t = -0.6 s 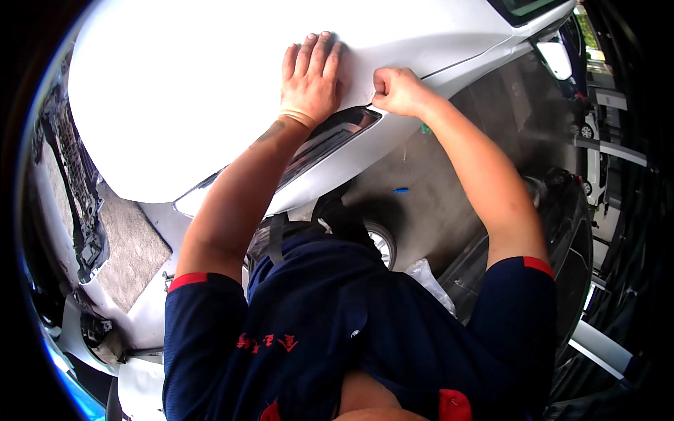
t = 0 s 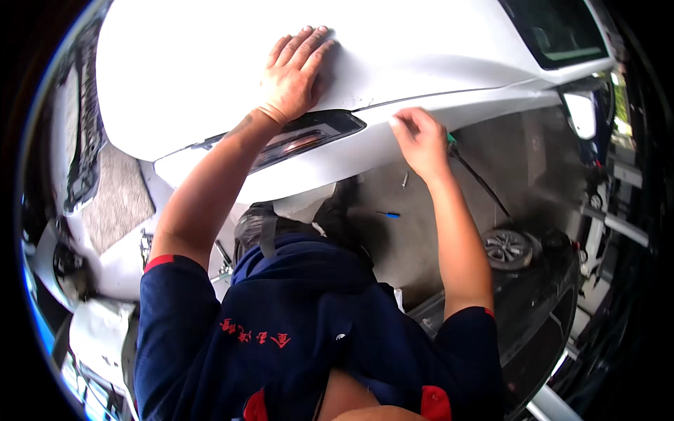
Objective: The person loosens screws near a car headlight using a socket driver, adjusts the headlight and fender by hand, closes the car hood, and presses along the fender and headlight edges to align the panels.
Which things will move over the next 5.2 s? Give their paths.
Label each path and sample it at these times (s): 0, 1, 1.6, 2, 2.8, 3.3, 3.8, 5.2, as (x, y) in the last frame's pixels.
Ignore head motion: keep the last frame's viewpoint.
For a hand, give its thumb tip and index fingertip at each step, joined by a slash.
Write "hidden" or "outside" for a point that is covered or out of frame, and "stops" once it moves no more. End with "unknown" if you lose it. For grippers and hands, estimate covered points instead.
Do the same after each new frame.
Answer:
left hand: (318, 75)/(332, 41) (329, 162)/(327, 124) (402, 121)/(361, 97) (364, 113)/(322, 106) (347, 228)/(347, 230) (352, 244)/(354, 243) (355, 246)/(356, 245) (340, 246)/(343, 245)
right hand: (394, 121)/(398, 111) (468, 123)/(463, 136) (452, 174)/(447, 173) (470, 147)/(469, 147) (361, 101)/(358, 101) (363, 94)/(362, 96) (358, 99)/(354, 102) (375, 95)/(373, 102)

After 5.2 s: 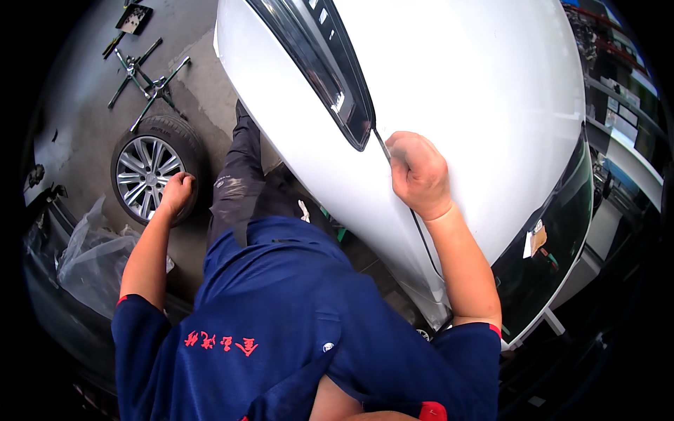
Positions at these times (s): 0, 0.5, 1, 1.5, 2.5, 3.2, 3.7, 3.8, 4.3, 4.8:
left hand: (188, 178)/(190, 180) (173, 165)/(177, 168) (181, 205)/(186, 206) (209, 261)/(213, 260) (184, 239)/(187, 236) (361, 182)/(382, 142) (352, 190)/(374, 181) (353, 225)/(374, 216) (346, 155)/(372, 108) (370, 161)/(382, 107)
right hand: (400, 150)/(396, 151) (398, 157)/(395, 161) (402, 129)/(397, 119) (385, 113)/(376, 112) (397, 160)/(392, 154) (357, 276)/(356, 269) (333, 257)/(332, 253) (330, 255)/(329, 252) (322, 259)/(320, 258) (327, 250)/(325, 249)

